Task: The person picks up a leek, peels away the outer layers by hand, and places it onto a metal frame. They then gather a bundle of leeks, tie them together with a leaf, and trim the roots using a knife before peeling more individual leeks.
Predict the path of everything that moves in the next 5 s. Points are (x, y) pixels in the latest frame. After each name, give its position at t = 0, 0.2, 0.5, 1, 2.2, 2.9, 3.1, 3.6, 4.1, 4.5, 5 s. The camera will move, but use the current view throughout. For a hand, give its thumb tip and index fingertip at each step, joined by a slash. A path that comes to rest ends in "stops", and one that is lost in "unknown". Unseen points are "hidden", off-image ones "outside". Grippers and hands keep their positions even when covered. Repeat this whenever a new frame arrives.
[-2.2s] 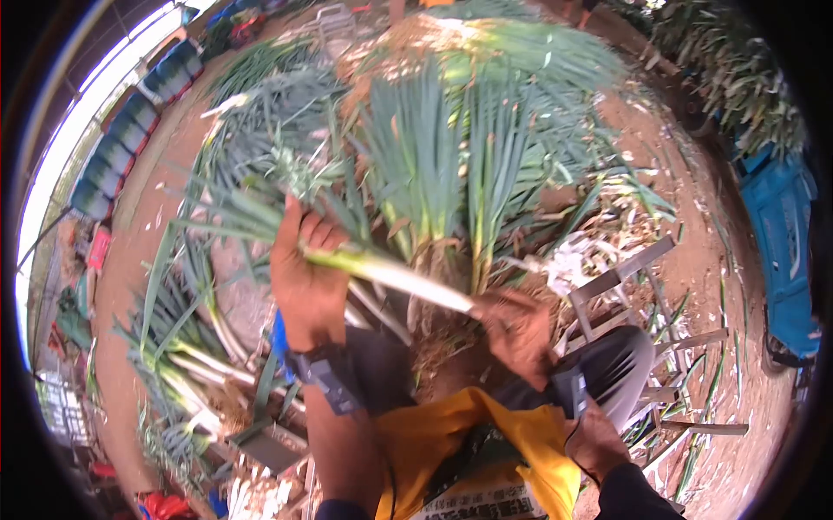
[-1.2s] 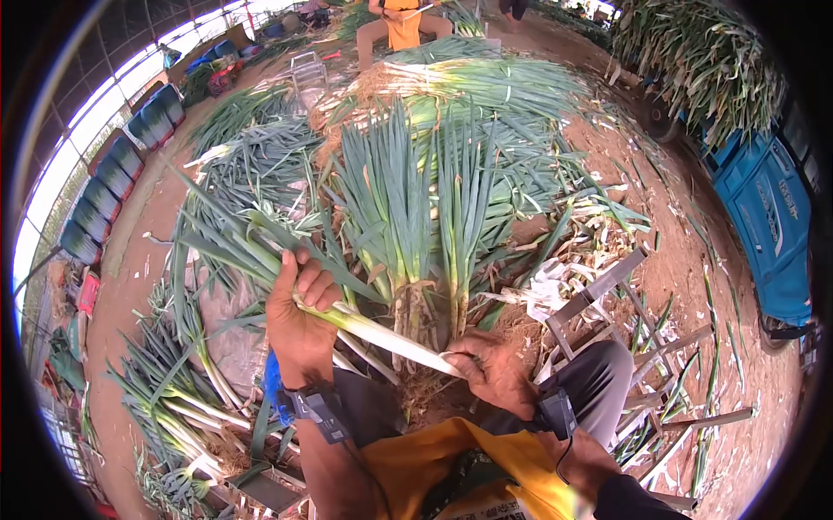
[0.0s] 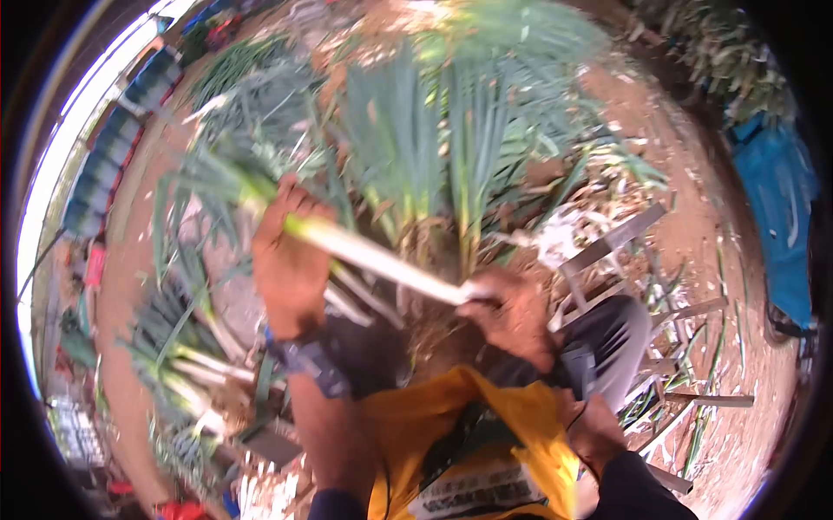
pair of leeks with white stalks and green leaves: (310, 231) (320, 234) (316, 233) (274, 240) (282, 249) (286, 274) (287, 276) (279, 275) (301, 247) (310, 217) (316, 220)
left hand: (278, 200)/(289, 175) (274, 205)/(289, 175) (280, 197)/(292, 180) (238, 203)/(247, 188) (229, 206)/(241, 191) (208, 226)/(222, 221) (203, 229)/(224, 226) (195, 229)/(225, 226) (234, 210)/(289, 151) (284, 207)/(311, 148) (287, 208)/(303, 166)
right hand: (466, 308)/(471, 290) (470, 310)/(472, 301) (474, 314)/(477, 303) (543, 272)/(541, 262) (504, 289)/(502, 277) (491, 331)/(491, 320) (494, 328)/(498, 322) (500, 317)/(502, 278) (490, 320)/(493, 304) (523, 287)/(517, 273) (531, 278)/(524, 272)

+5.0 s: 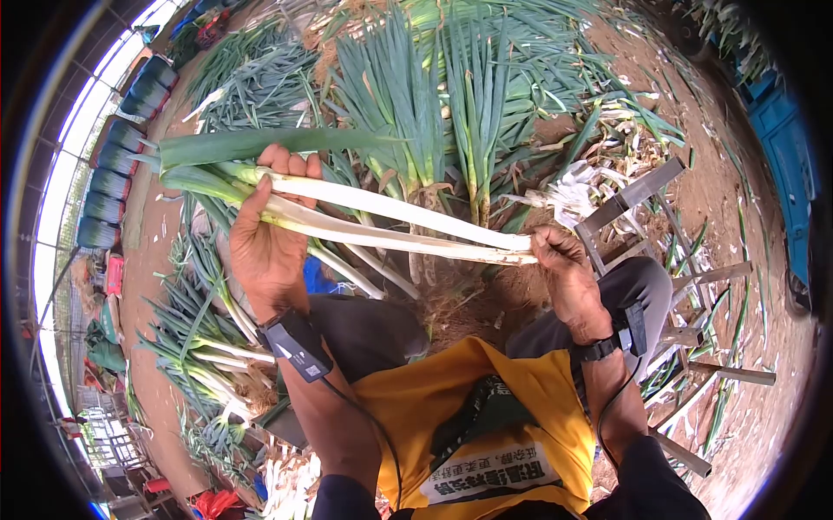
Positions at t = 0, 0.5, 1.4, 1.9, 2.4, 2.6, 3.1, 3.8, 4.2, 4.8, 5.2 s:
pair of leeks with white stalks and green leaves: (293, 199) (277, 206) (296, 206) (311, 201) (327, 185) (328, 184) (338, 175) (360, 171) (376, 202) (374, 195) (368, 204)
left hand: (260, 192)/(275, 147) (244, 195)/(257, 157) (282, 186)/(287, 173) (304, 177)/(311, 163) (339, 167)/(362, 142) (336, 166)/(356, 134) (350, 172)/(367, 130) (364, 173)/(382, 130) (304, 166)/(330, 132) (349, 160)/(350, 144) (347, 177)/(334, 163)
right hand: (537, 240)/(529, 234) (516, 280)/(510, 255) (498, 249)/(496, 221) (492, 268)/(500, 262) (401, 245)/(392, 209) (381, 224)/(372, 193) (393, 211)/(381, 199) (414, 202)/(407, 193) (417, 222)/(407, 218) (404, 223)/(408, 198) (418, 278)/(410, 273)

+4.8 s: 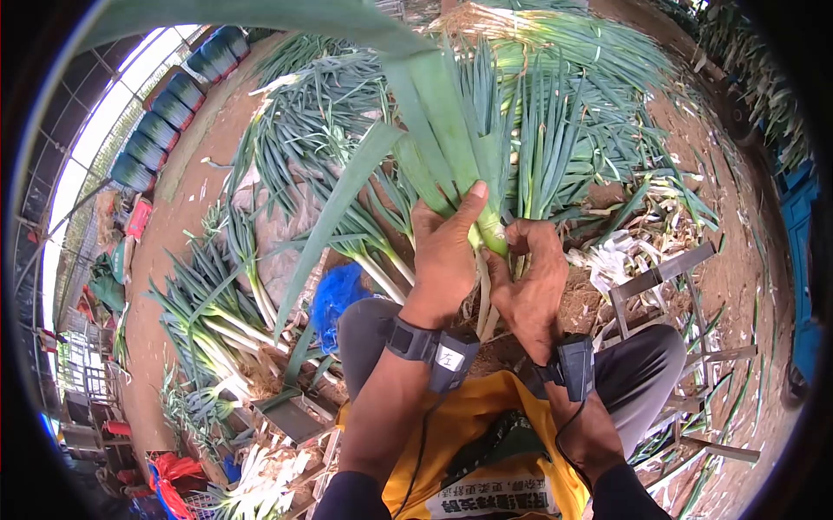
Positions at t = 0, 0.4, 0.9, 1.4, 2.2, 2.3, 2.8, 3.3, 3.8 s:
pair of leeks with white stalks and green leaves: (484, 224) (468, 230) (433, 215) (383, 207) (439, 215) (439, 217) (449, 228) (416, 228) (673, 97)
thin white strip of leek skin: hidden hidden hidden hidden hidden hidden (539, 278) (536, 277) (633, 269)
left hand: (475, 187)/(474, 173) (457, 201)/(445, 183) (406, 180)/(404, 168) (319, 180)/(333, 168) (402, 175)/(402, 165) (403, 175)/(404, 164) (386, 175)/(404, 161) (337, 180)/(357, 164) (419, 162)/(470, 150)
right hand: (499, 254)/(512, 235) (501, 305)/(502, 299) (523, 408)/(510, 397) (575, 326)/(572, 297) (509, 289)/(504, 272) (512, 289)/(506, 277) (542, 291)/(536, 286) (515, 309)/(514, 280) (674, 216)/(657, 215)

